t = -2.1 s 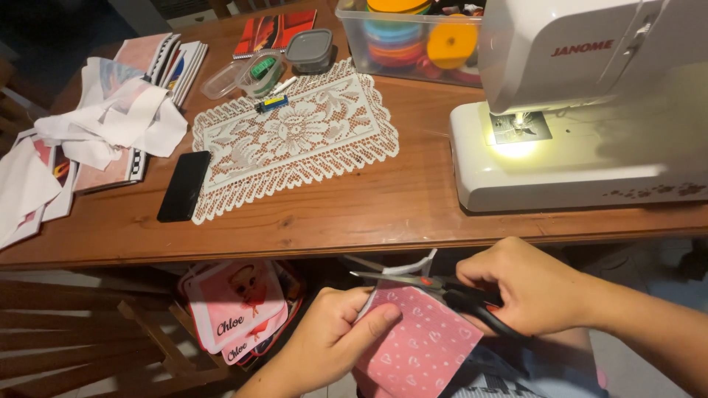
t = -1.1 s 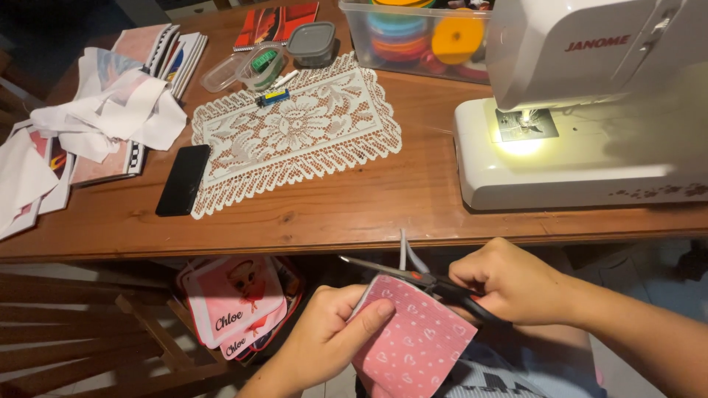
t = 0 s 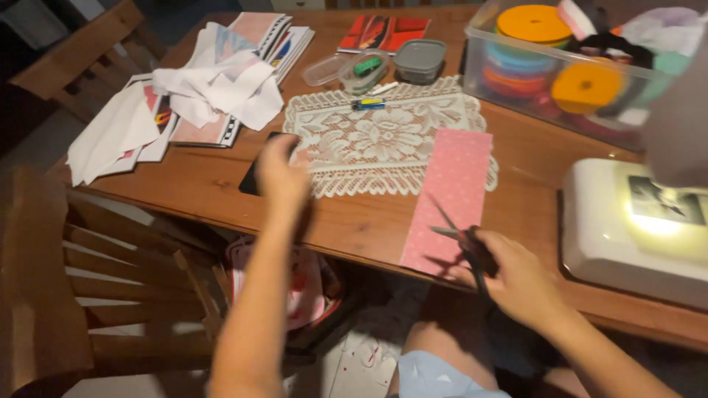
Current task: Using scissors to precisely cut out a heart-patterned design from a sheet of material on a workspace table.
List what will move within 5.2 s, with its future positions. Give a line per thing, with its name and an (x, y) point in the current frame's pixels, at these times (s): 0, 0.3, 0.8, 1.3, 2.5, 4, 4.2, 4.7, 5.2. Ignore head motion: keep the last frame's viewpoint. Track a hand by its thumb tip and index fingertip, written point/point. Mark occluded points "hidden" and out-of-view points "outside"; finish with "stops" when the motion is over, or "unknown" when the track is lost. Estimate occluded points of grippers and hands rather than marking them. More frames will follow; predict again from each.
black-handled scissors: (469, 243) (504, 249) (549, 293) (525, 268) (511, 272) (488, 351) stops
pink heart-patterned sheet with white border: (116, 130) (116, 130) (110, 131) (107, 76) (399, 235) (402, 285) (398, 286) (390, 293) (404, 302)
left hand: (301, 152)/(294, 139) (164, 172)/(144, 168) (118, 174)/(115, 174) (102, 76)/(105, 67) (412, 332)/(416, 310) (401, 311)/(353, 278) (402, 314)/(354, 284) (417, 317)/(370, 281) (427, 324)/(376, 285)
right hand: (454, 275)/(466, 240) (475, 271)/(480, 251) (527, 252)/(508, 253) (493, 296)/(490, 269) (466, 299)/(479, 299) outside/(482, 375) (468, 393)/(495, 384) (467, 395)/(502, 392) (462, 382)/(509, 388)

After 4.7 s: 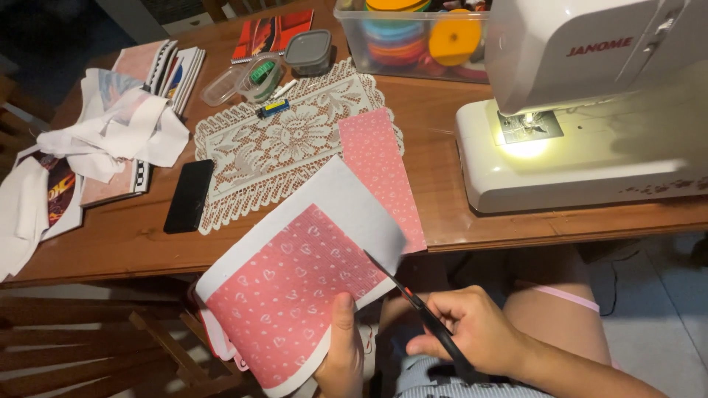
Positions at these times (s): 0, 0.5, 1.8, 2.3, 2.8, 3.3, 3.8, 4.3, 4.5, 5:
black-handled scissors: (420, 306) (422, 303) (434, 290) (434, 282) (437, 286) (449, 311) (448, 310) (442, 305) stops
pink heart-patterned sheet with white border: (297, 285) (313, 289) hidden hidden hidden (276, 264) (276, 270) (280, 272) (296, 277) (321, 285)
right hand: (408, 350)/(440, 336) (406, 340)/(447, 330) (427, 321)/(435, 313) (418, 317)/(441, 315) (423, 312)/(452, 317) (448, 372)/(465, 337) (444, 369)/(467, 336) (438, 351)/(477, 332) (437, 345)/(471, 332) (436, 340)/(469, 329)

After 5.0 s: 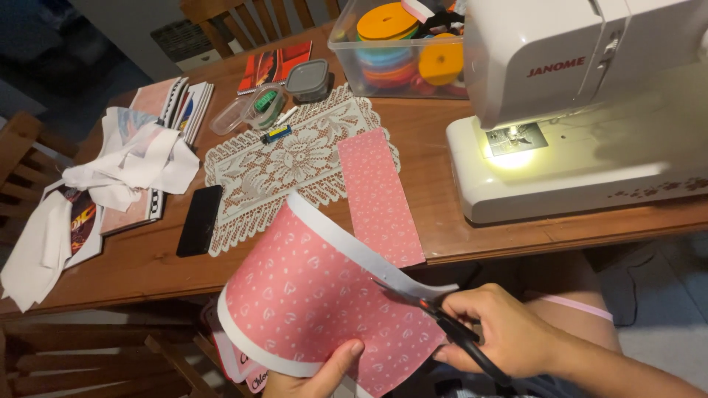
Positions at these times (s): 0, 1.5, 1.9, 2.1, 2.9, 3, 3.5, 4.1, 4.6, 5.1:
black-handled scissors: (438, 314) (441, 314) (445, 310) (444, 311) (440, 305) (438, 304) (435, 299) (433, 299) (439, 297) (437, 292)
pink heart-patterned sheet with white border: (321, 301) (338, 301) (315, 284) (314, 282) (338, 290) (342, 295) (341, 293) (353, 300) (370, 305) (378, 309)
left hand: (357, 348)/(331, 310) (317, 313)/(300, 270) (328, 307)/(299, 280) (328, 308)/(293, 280) (351, 316)/(322, 290) (356, 318)/(323, 290) (360, 319)/(318, 287) (319, 293)/(288, 273) (340, 295)/(312, 273) (353, 300)/(332, 283)
right hand: (436, 351)/(467, 339) (440, 334)/(478, 330) (435, 336)/(469, 327) (437, 335)/(477, 329) (434, 333)/(469, 330) (431, 335)/(466, 326) (426, 323)/(445, 323) (430, 320)/(454, 324) (434, 315)/(464, 320) (427, 316)/(451, 320)

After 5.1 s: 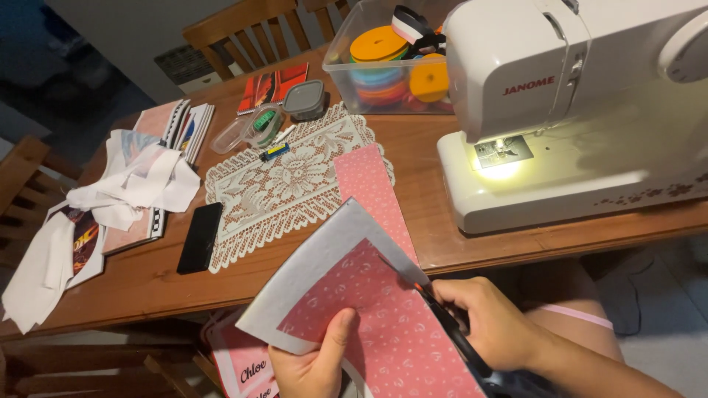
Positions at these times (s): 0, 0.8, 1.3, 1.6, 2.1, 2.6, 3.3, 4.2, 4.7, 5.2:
black-handled scissors: (431, 302) (431, 296) (448, 287) (472, 302) (473, 303) (471, 311) (468, 314) (461, 312) (454, 317) (462, 250)
pink heart-patterned sheet with white border: (374, 321) (376, 321) (355, 311) (361, 334) (366, 342) (379, 353) (396, 363) (415, 366) (422, 375) (350, 319)
left hand: (349, 312)/(328, 295) (361, 314)/(330, 283) (336, 301)/(336, 305) (341, 320)/(316, 344) (347, 324)/(317, 348) (366, 339)/(343, 357) (381, 344)/(355, 358) (396, 330)/(368, 351) (408, 339)/(369, 354) (291, 386)/(318, 372)
right hand: (422, 326)/(446, 330) (425, 326)/(440, 325) (448, 336)/(469, 318) (494, 369)/(520, 318) (488, 357)/(537, 312) (486, 374)/(521, 324) (479, 356)/(526, 318) (472, 348)/(511, 326) (464, 351)/(507, 326) (460, 296)/(451, 299)

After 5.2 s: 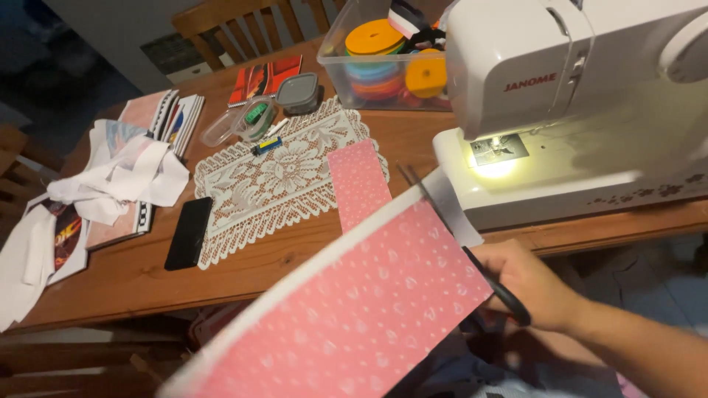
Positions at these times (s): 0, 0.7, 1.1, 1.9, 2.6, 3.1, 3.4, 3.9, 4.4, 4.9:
black-handled scissors: (462, 245) (414, 305) (418, 333) (421, 329) (423, 327) (424, 326) (423, 323) (424, 322) (429, 319) (427, 314)
pink heart-patterned sheet with white border: (348, 315) (266, 289) (260, 282) (247, 266) (275, 266) (296, 277) (314, 285) (325, 290) (339, 291) (339, 290)
left hand: (290, 383)/(316, 369) (267, 304)/(212, 290) (257, 296)/(120, 295) (266, 299)/(202, 271) (291, 312)/(224, 280) (312, 317)/(250, 281) (327, 322)/(268, 285) (341, 326)/(287, 289) (357, 329)/(312, 292) (363, 340)/(314, 302)
right hand: (460, 291)/(450, 295) (403, 339)/(431, 348) (415, 388)/(432, 365) (416, 369)/(459, 358) (419, 357)/(455, 355) (418, 353)/(446, 356) (420, 353)/(446, 355) (422, 357)/(455, 349) (429, 344)/(452, 349) (433, 339)/(457, 343)

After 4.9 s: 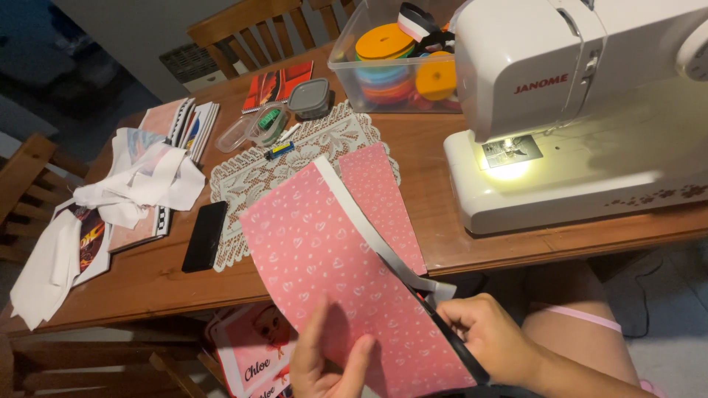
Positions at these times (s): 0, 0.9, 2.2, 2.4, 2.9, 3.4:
black-handled scissors: (431, 313) (438, 313) (440, 308) (433, 299) (424, 294) (393, 302)
pink heart-patterned sheet with white border: (343, 287) (347, 301) (378, 319) (377, 318) (376, 321) (357, 338)
left hand: (366, 338)/(319, 299) (359, 325)/(311, 291) (392, 345)/(352, 307) (392, 345)/(354, 308) (391, 353)/(360, 316) (371, 370)/(341, 331)
right hand: (438, 338)/(461, 342) (432, 343)/(455, 341) (421, 331)/(443, 332) (421, 328)/(456, 331) (420, 333)/(444, 331) (402, 328)/(418, 330)

